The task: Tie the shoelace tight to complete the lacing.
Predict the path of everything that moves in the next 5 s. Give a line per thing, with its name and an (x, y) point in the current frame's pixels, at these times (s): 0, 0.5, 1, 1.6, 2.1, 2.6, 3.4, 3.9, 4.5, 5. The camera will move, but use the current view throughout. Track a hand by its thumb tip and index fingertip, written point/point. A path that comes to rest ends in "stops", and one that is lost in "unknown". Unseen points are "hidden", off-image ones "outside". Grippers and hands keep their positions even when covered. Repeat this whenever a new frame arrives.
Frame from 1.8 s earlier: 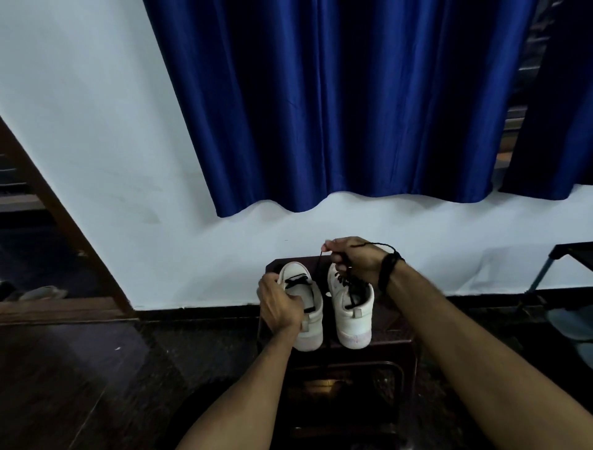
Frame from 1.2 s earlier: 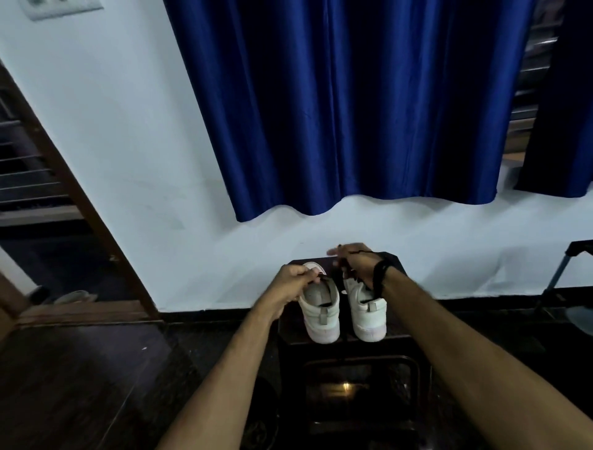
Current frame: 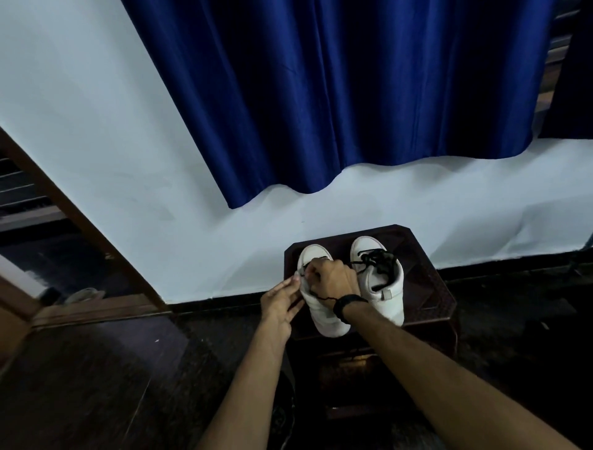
black shoelace: (307, 271) (304, 273) (307, 270) (293, 275) (317, 267) (316, 266) (314, 267) (305, 267) (309, 261) (304, 259)
left hand: (303, 281)/(299, 279) (305, 278)/(303, 274) (303, 277)/(303, 274) (230, 246)/(232, 249) (302, 275)/(300, 277) (303, 282)/(288, 282) (271, 243)/(273, 258) (259, 215)/(261, 233) (286, 189)/(285, 194) (288, 173)/(287, 180)
right hand: (309, 271)/(313, 270) (306, 272)/(312, 264) (306, 268)/(317, 270) (317, 274)/(325, 263) (334, 277)/(334, 266) (339, 263)/(348, 270) (321, 289)/(330, 273) (326, 232)/(326, 249) (338, 184)/(325, 189) (314, 172)/(313, 140)

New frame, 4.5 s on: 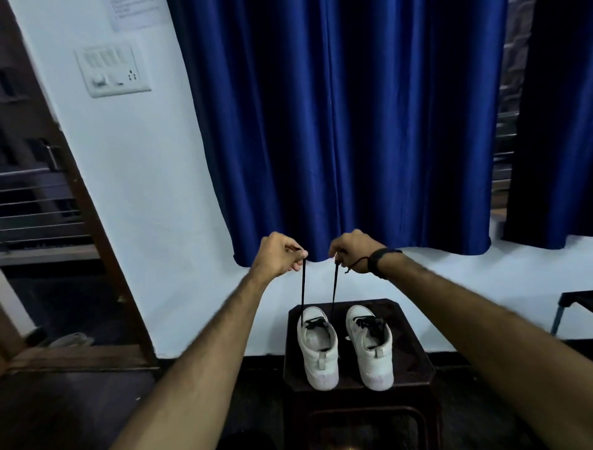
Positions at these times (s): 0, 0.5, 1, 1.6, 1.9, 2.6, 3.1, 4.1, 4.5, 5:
black shoelace: (317, 311) (314, 308) (314, 307) (316, 306) (313, 304) (315, 299) (313, 309) (317, 318) stops
left hand: (306, 255)/(304, 258) (309, 244)/(307, 249) (311, 243)/(311, 244) (315, 248)/(320, 248) (304, 245)/(312, 249) (291, 248)/(296, 250) (296, 294)/(293, 282) (323, 306)/(321, 301) (320, 301)/(316, 299) (306, 307)/(319, 301)
right hand: (342, 256)/(333, 258) (327, 246)/(328, 226) (322, 244)/(326, 221) (322, 243)/(328, 217) (317, 257)/(312, 256) (316, 286)/(308, 287) (315, 293)/(310, 285) (324, 312)/(320, 306) (308, 308)/(307, 306) (314, 309)/(310, 307)

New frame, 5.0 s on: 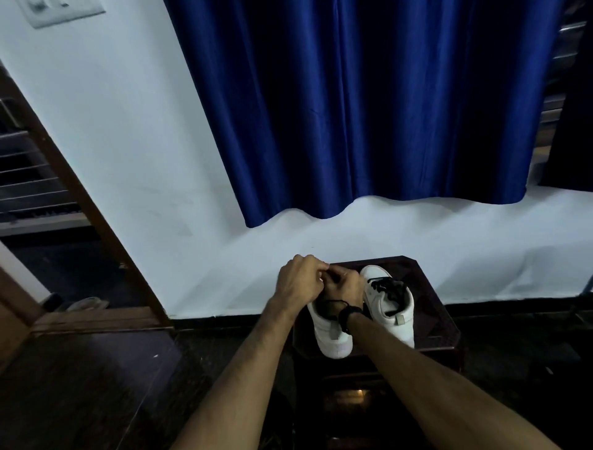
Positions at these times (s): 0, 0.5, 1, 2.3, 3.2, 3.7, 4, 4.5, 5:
white sneaker: (330, 320) (333, 314) (335, 315) (335, 313) (335, 312) (336, 313) (335, 312) (361, 287) (580, 273)
white sneaker: (389, 306) (389, 306) (389, 306) (389, 306) (385, 312) (389, 313) (390, 312) (405, 293) outside
black shoelace: (324, 288) (325, 281) (336, 281) (329, 288) (336, 293) (333, 293) (333, 294) (363, 273) outside
left hand: (315, 273)/(329, 265) (348, 311)/(321, 292) (332, 302)/(325, 291) (310, 304)/(323, 296) (356, 319)/(343, 300) (356, 324)/(342, 325) (354, 343)/(345, 321) (370, 325)/(373, 318) (581, 313)/(590, 305)
right hand: (324, 274)/(320, 272) (320, 265)/(319, 260) (335, 274)/(335, 274) (327, 306)/(327, 300) (387, 306)/(384, 297) (381, 300)/(386, 304) (384, 339)/(382, 310) (398, 342)/(400, 319) outside

